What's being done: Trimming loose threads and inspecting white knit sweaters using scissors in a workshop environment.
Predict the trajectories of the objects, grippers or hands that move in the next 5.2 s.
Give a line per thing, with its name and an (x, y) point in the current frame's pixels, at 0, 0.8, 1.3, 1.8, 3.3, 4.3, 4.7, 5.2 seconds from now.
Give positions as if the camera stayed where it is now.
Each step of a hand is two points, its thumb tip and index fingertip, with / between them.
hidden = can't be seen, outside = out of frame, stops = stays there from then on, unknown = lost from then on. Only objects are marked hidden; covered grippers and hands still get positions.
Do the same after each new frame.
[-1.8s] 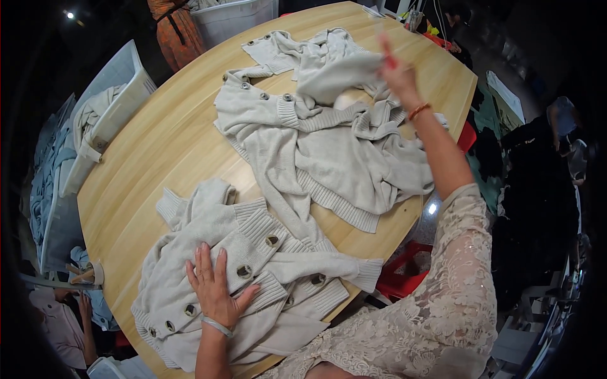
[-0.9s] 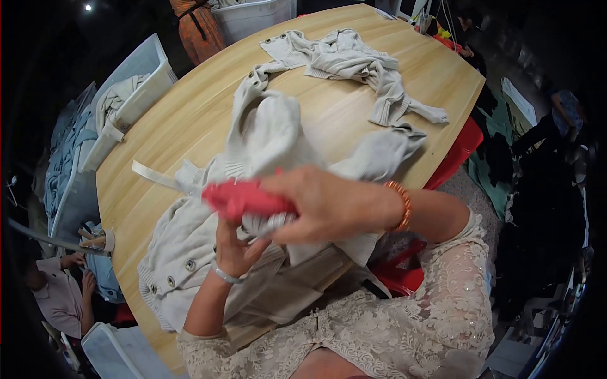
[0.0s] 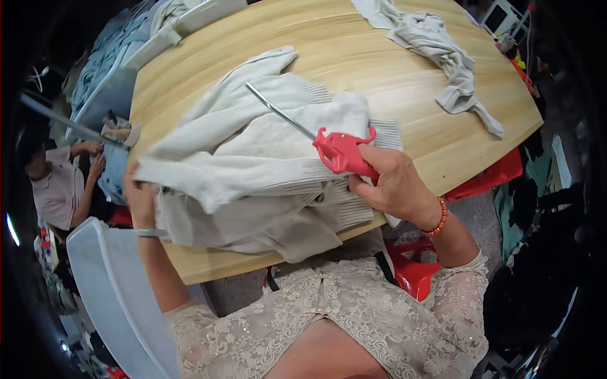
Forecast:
red air blow gun with metal nozzle: (341, 153) (414, 113) (394, 122) (423, 170) (285, 212) (237, 228) (238, 246) (331, 129)
white knit buttoned cardigan: (261, 166) (265, 164) (271, 166) (267, 157) (275, 155) (262, 159) (265, 159) (272, 163)
left hand: (150, 172)/(137, 156) (146, 239)/(150, 224) (172, 206)/(169, 200) (365, 188)/(370, 154) (371, 187)/(375, 154) (185, 214)/(185, 199) (176, 222)/(177, 213) (180, 134)/(170, 133)
right hand: (357, 175)/(361, 162) (420, 144)/(414, 123) (409, 129)/(414, 127) (431, 176)/(432, 169) (312, 211)/(310, 199) (257, 231)/(260, 217) (254, 247)/(256, 232) (327, 142)/(346, 142)

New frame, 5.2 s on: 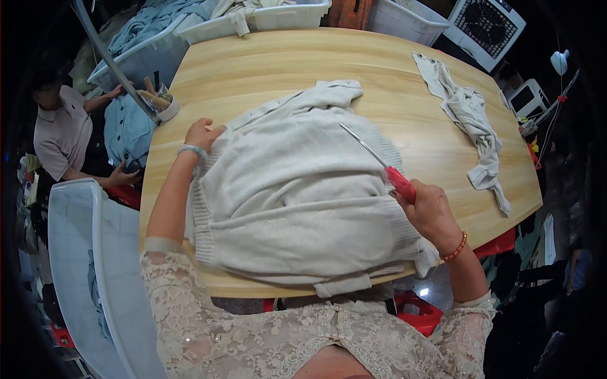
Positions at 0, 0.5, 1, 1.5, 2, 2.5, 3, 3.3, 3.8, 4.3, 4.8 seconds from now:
red air blow gun with metal nozzle: (398, 182) (432, 158) (327, 109) (415, 77) (449, 215) (318, 265) (356, 264) (349, 273) (365, 264) (371, 268) (404, 271)
white knit buttoned cardigan: (303, 189) (329, 186) (308, 205) (317, 197) (321, 206) (315, 196) (329, 202) (328, 201) (322, 194) (327, 195) (338, 201)
left hand: (222, 129)/(210, 123) (273, 127)/(281, 110) (297, 271)/(308, 262) (206, 212)/(217, 200) (238, 241)/(239, 231) (239, 239)/(237, 232) (282, 233)/(284, 216) (272, 238)/(273, 227) (300, 225)/(307, 211) (298, 222)/(299, 219) (359, 226)/(366, 212)
right hand: (394, 193)/(407, 197) (423, 168)/(426, 178) (324, 146)/(346, 131) (405, 100)/(412, 100) (452, 225)/(461, 218) (330, 275)/(331, 260) (369, 272)/(366, 258) (361, 283)/(362, 270) (375, 276)/(380, 266) (374, 279)/(380, 270) (406, 278)/(412, 272)

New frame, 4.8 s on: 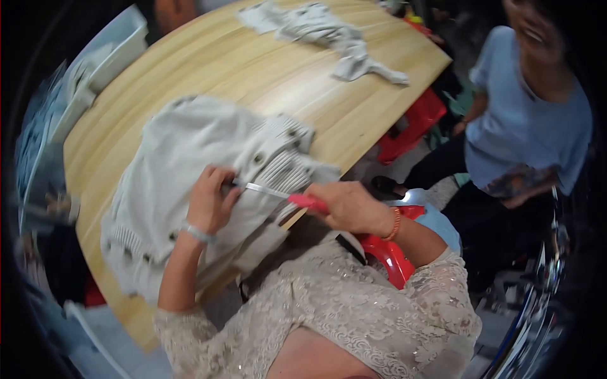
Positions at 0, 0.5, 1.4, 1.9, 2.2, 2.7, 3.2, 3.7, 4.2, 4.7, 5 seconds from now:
red air blow gun with metal nozzle: (305, 202) (298, 215) (333, 204) (342, 186) (355, 171) (480, 167) (485, 160) (491, 158) hidden hidden hidden
white knit buttoned cardigan: (204, 185) (208, 179) (207, 180) (205, 177) (202, 177) (197, 189) (201, 189) (215, 192) (209, 196) (200, 207) (214, 198)
left hand: (236, 192)/(231, 177) (230, 198)/(228, 184) (260, 172)/(259, 164) (284, 157)/(284, 144) (285, 157)/(283, 151) (287, 150)/(283, 148) (259, 207)/(260, 173) (170, 257)/(160, 238) (136, 258)/(135, 238) (102, 250)/(99, 239) (108, 248)/(106, 238)
right hand: (311, 207)/(315, 198) (308, 222)/(312, 212) (338, 217)/(340, 204) (345, 199)/(349, 187) (350, 179)/(351, 163) (474, 155)/(472, 157) (461, 200)/(453, 204) (418, 165)/(416, 169) (274, 176)/(258, 148) (231, 119)/(233, 116) (277, 125)/(270, 117)

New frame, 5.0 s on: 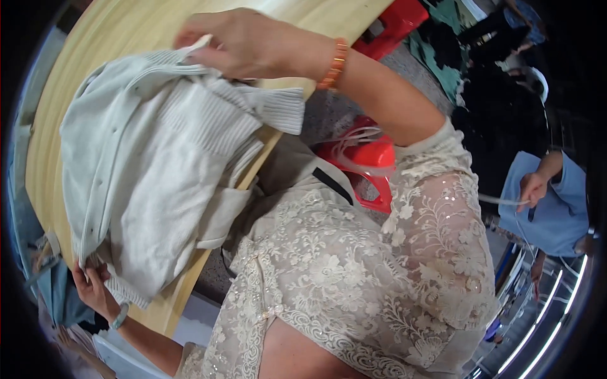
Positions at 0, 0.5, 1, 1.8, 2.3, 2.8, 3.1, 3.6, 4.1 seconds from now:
white knit buttoned cardigan: (156, 166) (130, 164) (121, 163) (147, 167) (131, 197) (147, 155) (130, 146) (126, 184) (134, 197)
left hand: (88, 265)/(82, 255) (78, 249)/(75, 241) (83, 257)/(74, 247) (95, 275)/(87, 262) (99, 262)/(87, 248) (105, 244)/(98, 238) (98, 252)/(93, 247) (70, 264)/(61, 262) (130, 265)/(116, 264)
right hand: (194, 55)/(189, 46) (326, 195)/(331, 198) (329, 187)/(327, 186) (329, 103)/(324, 106) (180, 79)/(151, 65) outside outside unknown

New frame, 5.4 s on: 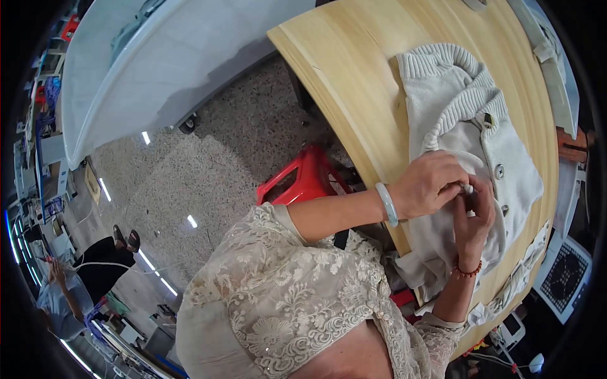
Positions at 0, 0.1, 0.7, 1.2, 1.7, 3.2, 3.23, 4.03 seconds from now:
white knit buttoned cardigan: (469, 171) (470, 166) (475, 167) (475, 168) (475, 189) (471, 274) (468, 276) hidden
left hand: (457, 189)/(462, 181) (457, 192)/(461, 184) (456, 195)/(461, 185) (461, 193)/(463, 183) (455, 182)/(456, 177) (498, 222)/(503, 217) (494, 226)/(499, 221) (405, 290)/(409, 290)
right hand: (459, 195)/(465, 179) (460, 197)/(463, 184) (462, 200)/(464, 191) (464, 192)/(466, 184) (454, 190)/(459, 183) (448, 262)/(446, 265) (447, 265)/(445, 267) (410, 290)/(406, 287)

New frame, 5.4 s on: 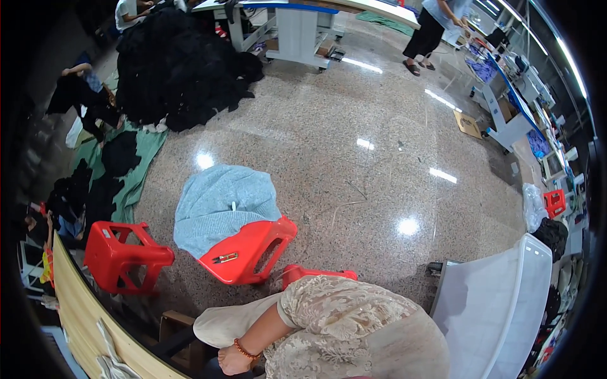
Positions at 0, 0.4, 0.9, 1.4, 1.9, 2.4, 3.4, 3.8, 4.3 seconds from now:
left hand: (182, 298)/(179, 298) outside outside outside outside outside outside outside outside
right hand: (239, 365)/(229, 361) outside outside outside outside outside outside outside outside

